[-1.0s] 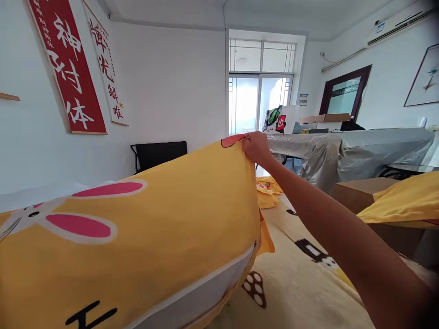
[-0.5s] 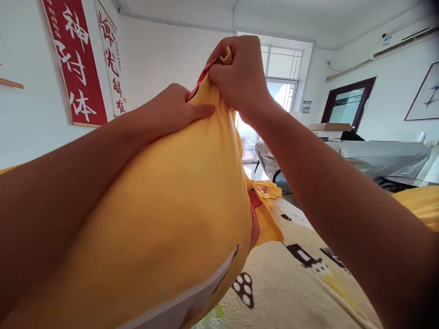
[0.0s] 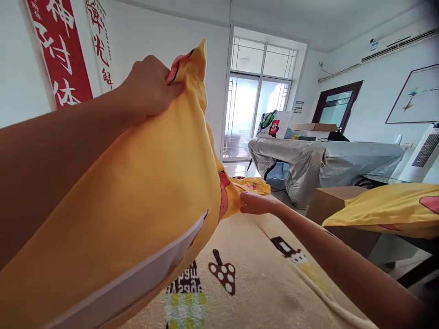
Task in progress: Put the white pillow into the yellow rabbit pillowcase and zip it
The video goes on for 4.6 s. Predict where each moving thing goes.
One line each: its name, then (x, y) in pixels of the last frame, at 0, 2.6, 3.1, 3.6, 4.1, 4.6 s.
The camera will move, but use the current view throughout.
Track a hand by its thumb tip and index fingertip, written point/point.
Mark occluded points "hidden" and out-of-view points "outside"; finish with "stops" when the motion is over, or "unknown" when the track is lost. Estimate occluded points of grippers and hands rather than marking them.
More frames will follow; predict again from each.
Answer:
yellow rabbit pillowcase: (137, 206) (128, 209) (135, 213) (134, 203) (133, 203) (128, 206)
white pillow: (137, 281) (142, 239) (145, 250) (142, 243) (139, 236) (137, 237)
left hand: (186, 86)/(171, 100) (186, 252)/(197, 252) (203, 232)/(209, 227) unknown
right hand: (236, 203)/(241, 205) (195, 245)/(197, 248) (210, 242)/(206, 246) (211, 243)/(209, 248) (209, 244)/(207, 245) (205, 223)/(205, 228)

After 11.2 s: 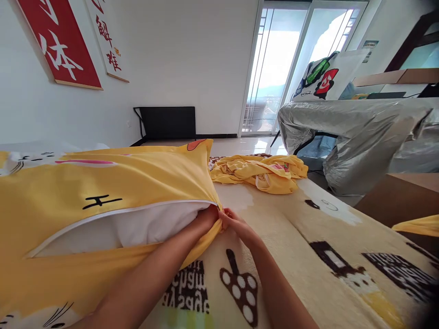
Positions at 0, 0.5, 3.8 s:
yellow rabbit pillowcase: (113, 187) (105, 233) hidden
white pillow: (115, 222) (104, 209) hidden

